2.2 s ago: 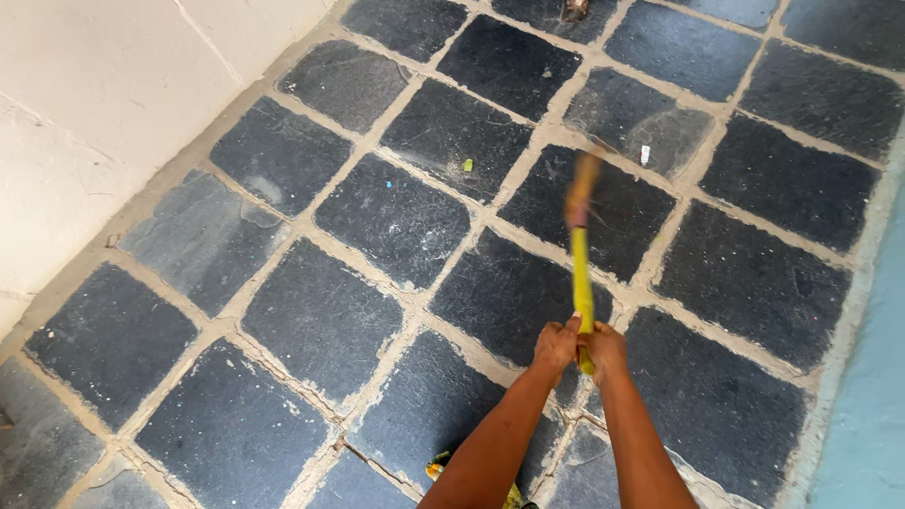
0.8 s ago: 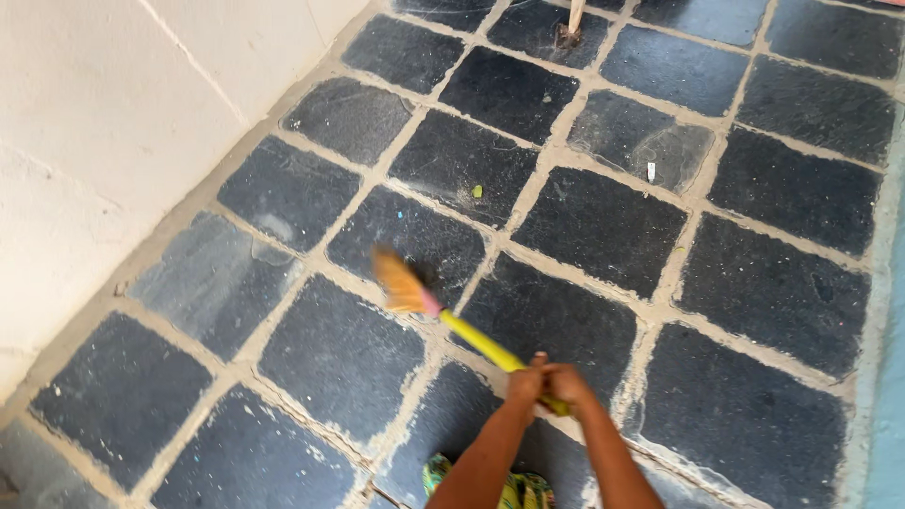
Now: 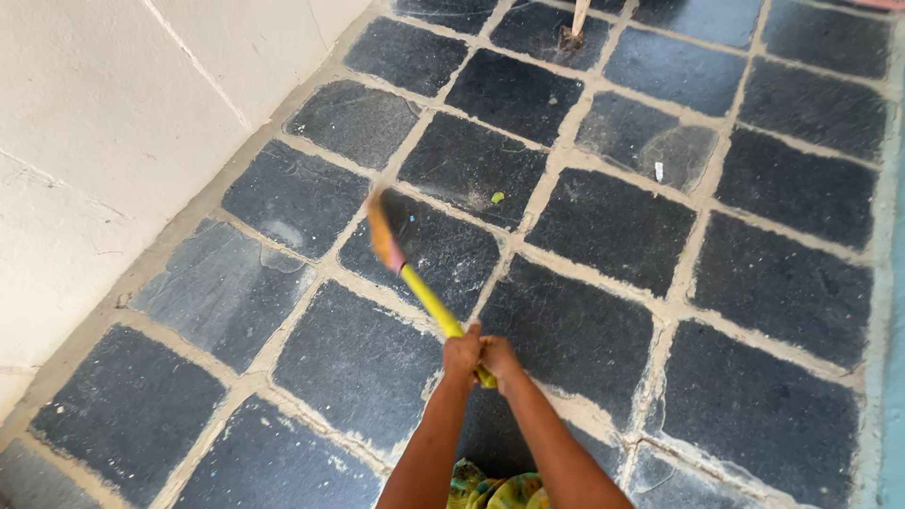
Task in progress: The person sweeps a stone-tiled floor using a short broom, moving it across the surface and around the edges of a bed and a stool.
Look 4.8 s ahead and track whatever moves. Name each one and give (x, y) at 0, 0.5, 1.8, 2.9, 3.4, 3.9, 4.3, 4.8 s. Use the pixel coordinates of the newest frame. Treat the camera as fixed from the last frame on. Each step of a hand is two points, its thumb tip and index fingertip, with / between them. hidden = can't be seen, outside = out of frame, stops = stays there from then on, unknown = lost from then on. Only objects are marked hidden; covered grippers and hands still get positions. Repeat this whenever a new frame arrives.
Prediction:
short grass broom with yellow handle: (419, 287) (563, 262) (559, 196) (508, 213) (576, 163) (437, 177) (535, 158) (429, 160)
small green leaf scrap: (498, 197) (606, 186) (663, 223) stops
left hand: (480, 322)/(479, 345) (543, 327)/(544, 349) (598, 252)/(582, 271) (573, 252)/(573, 267) (565, 228)/(566, 245) (471, 228)/(468, 235) (523, 212)/(523, 213) (470, 206)/(471, 213)
right hand: (475, 345)/(468, 350) (550, 321)/(549, 324) (594, 267)/(583, 267) (568, 263)/(558, 264) (562, 235)/(561, 239) (467, 241)/(463, 233) (500, 212)/(501, 211) (465, 205)/(463, 199)

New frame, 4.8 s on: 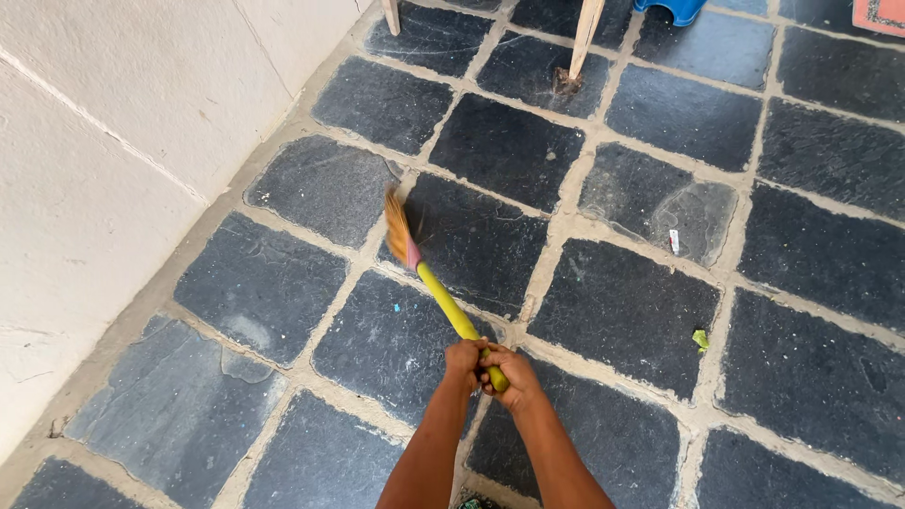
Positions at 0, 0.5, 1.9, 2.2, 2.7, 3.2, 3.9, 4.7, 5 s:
short grass broom with yellow handle: (436, 290) (511, 261) (661, 235) (571, 236) (603, 218) (587, 204) (541, 184) (524, 159) (628, 132)
left hand: (487, 339)/(488, 347) (513, 327)/(514, 328) (651, 304)/(652, 304) (607, 298)/(605, 302) (610, 280)/(607, 279) (580, 259)/(581, 264) (537, 242)/(539, 250) (537, 202)/(547, 207) (606, 185)/(607, 189)
right hand: (484, 359)/(480, 345) (500, 346)/(508, 328) (644, 318)/(649, 303) (609, 314)/(602, 299) (601, 291)/(606, 278) (566, 261)/(567, 250) (524, 239)/(530, 232) (540, 205)/(539, 202) (593, 182)/(601, 179)

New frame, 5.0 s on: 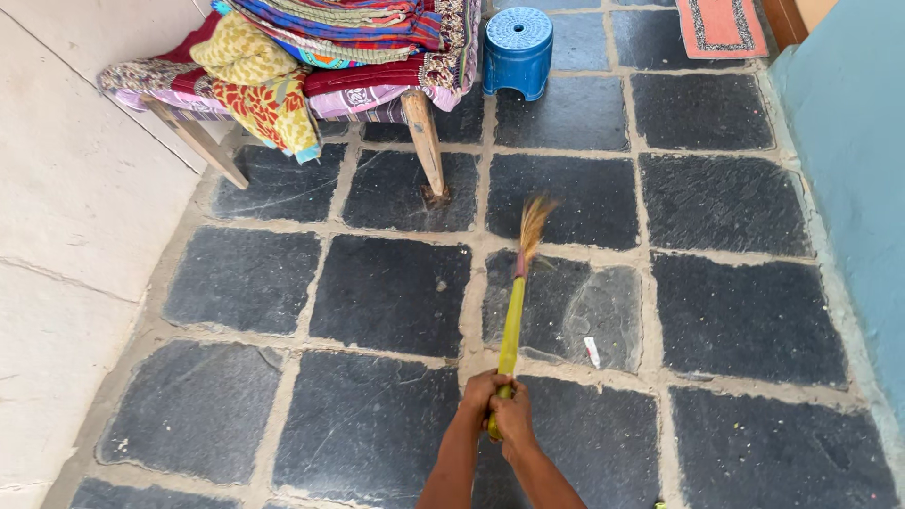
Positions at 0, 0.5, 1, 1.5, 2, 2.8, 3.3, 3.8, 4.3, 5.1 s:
short grass broom with yellow handle: (515, 308) (515, 282) (470, 251) (494, 222) (500, 186) (484, 181) (526, 185) (570, 192) (536, 230) (549, 272)
left hand: (510, 374)/(513, 373) (515, 345)/(515, 347) (499, 303)/(507, 322) (503, 275)/(512, 298) (499, 239)/(516, 258) (509, 218)/(525, 238) (538, 229)/(549, 248) (573, 242)/(570, 261) (552, 285)/(543, 302) (534, 326)/(536, 344)
right hand: (492, 399)/(502, 380) (499, 355)/(509, 343) (497, 329)/(496, 312) (504, 303)/(512, 282) (504, 260)/(512, 245) (523, 241)/(525, 237) (549, 256)/(551, 248) (569, 257)/(573, 256) (537, 301)/(536, 296) (528, 343)/(535, 338)

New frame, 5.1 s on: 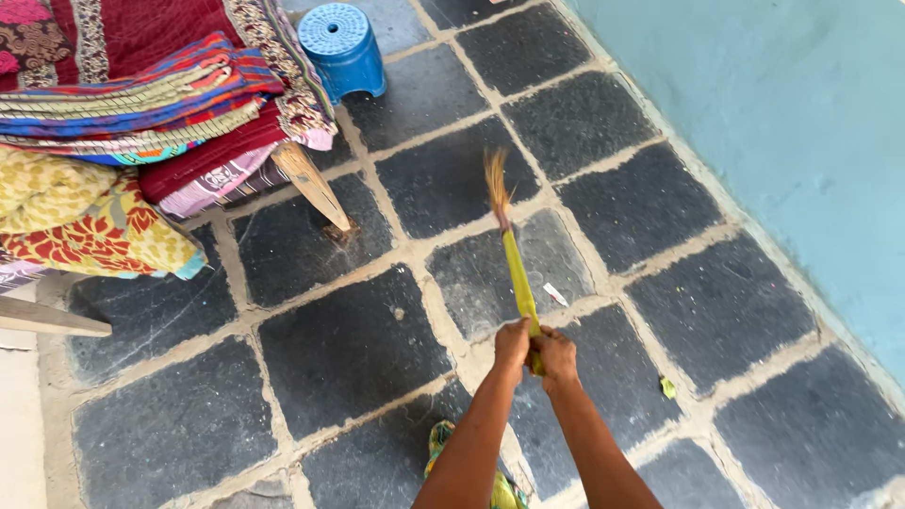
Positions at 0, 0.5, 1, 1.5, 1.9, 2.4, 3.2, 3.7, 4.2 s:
short grass broom with yellow handle: (515, 262) (528, 321) (466, 338) (519, 363) (480, 420) (526, 430) (600, 460) (572, 458) (649, 405)
left hand: (527, 317)/(535, 331) (564, 372)/(560, 387) (526, 386)/(527, 399) (525, 429)/(516, 442) (529, 466)/(518, 480) (582, 504)/(570, 504) outside outside outside
right hand: (533, 337)/(533, 327) (565, 385)/(558, 378) (526, 414)/(519, 401) (508, 447)/(500, 445) (519, 473)/(513, 475) outside/(565, 498) outside outside outside

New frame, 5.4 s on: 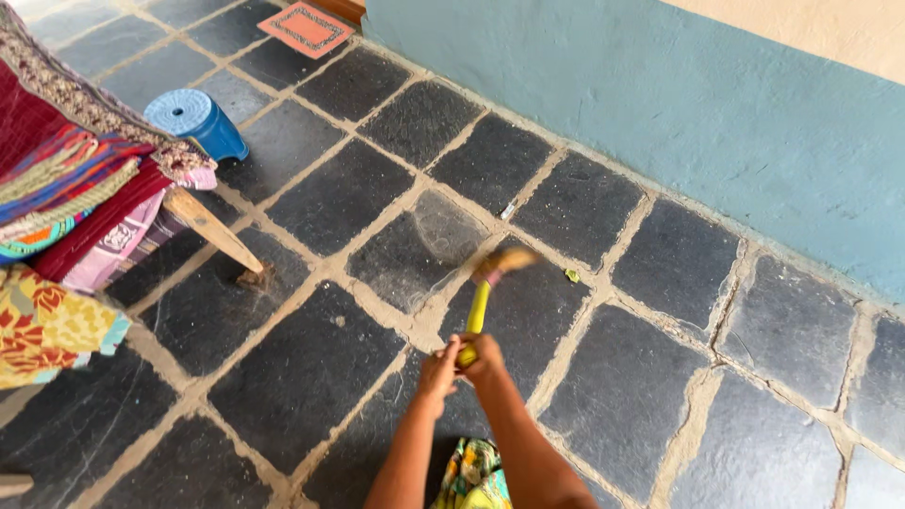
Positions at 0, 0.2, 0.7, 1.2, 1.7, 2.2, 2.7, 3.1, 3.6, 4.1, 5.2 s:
short grass broom with yellow handle: (482, 294) (483, 276) (440, 276) (529, 247) (512, 266) (515, 248) (470, 233) (473, 258) (477, 253) (453, 233) (436, 224)
small green leaf scrap: (571, 274) (571, 274) (571, 274) (571, 274) (560, 223) (565, 168) stops
left hand: (452, 338)/(461, 359) (465, 327)/(472, 354) (416, 319)/(424, 336) (462, 293)/(471, 316) (486, 303)/(488, 318) (459, 300)/(473, 322) (465, 292)/(476, 309) (452, 298)/(464, 322) (433, 295)/(444, 315) (442, 289)/(451, 310) (445, 281)/(451, 295)
right hand: (457, 330)/(456, 333) (471, 326)/(467, 330) (421, 319)/(420, 323) (475, 287)/(475, 295) (482, 308)/(480, 312) (474, 314)/(473, 318) (478, 298)/(481, 303) (463, 308)/(460, 312) (448, 306)/(447, 308) (450, 299)/(449, 306) (451, 285)/(451, 289)

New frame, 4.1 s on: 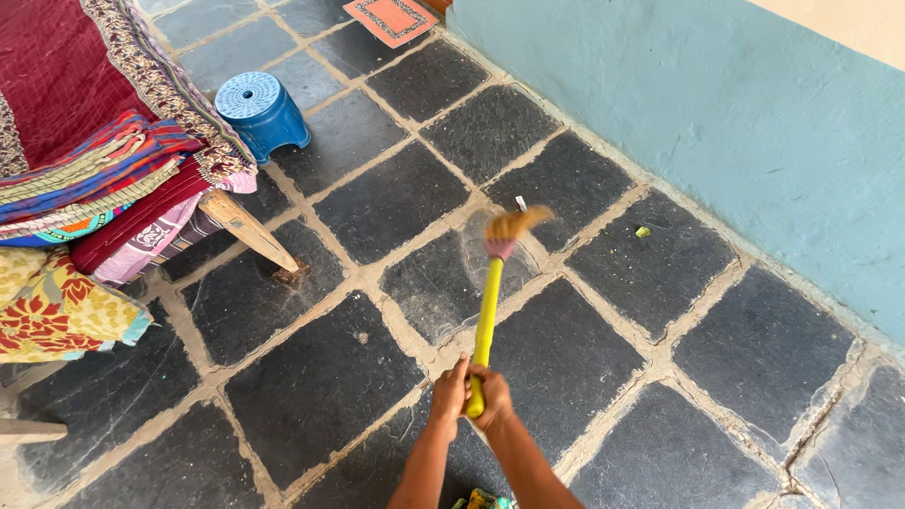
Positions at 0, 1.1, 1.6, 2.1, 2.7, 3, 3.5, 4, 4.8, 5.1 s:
short grass broom with yellow handle: (492, 290) (477, 268) (479, 280) (523, 313) (496, 298) (548, 266) (731, 381) (726, 419) (545, 286) (536, 279)
small green leaf scrap: (642, 232) (642, 232) (695, 281) (758, 388) (758, 388) (758, 388) (758, 388) hidden hidden (523, 206)
left hand: (463, 356)/(468, 382) (467, 350)/(472, 362) (471, 356)/(474, 371) (530, 365)/(528, 381) (548, 364)/(550, 386) (566, 366)/(561, 396) (661, 414)/(651, 440) (699, 465)/(679, 487) (523, 343)/(525, 364) (514, 334)/(514, 357)
right hand: (472, 365)/(468, 375) (478, 343)/(477, 349) (485, 354)/(487, 362) (589, 387)/(594, 374) (537, 371)/(546, 379) (555, 366)/(561, 360) (654, 419)/(662, 427) (655, 458)/(658, 468) (522, 348)/(522, 347) (514, 344)/(522, 341)

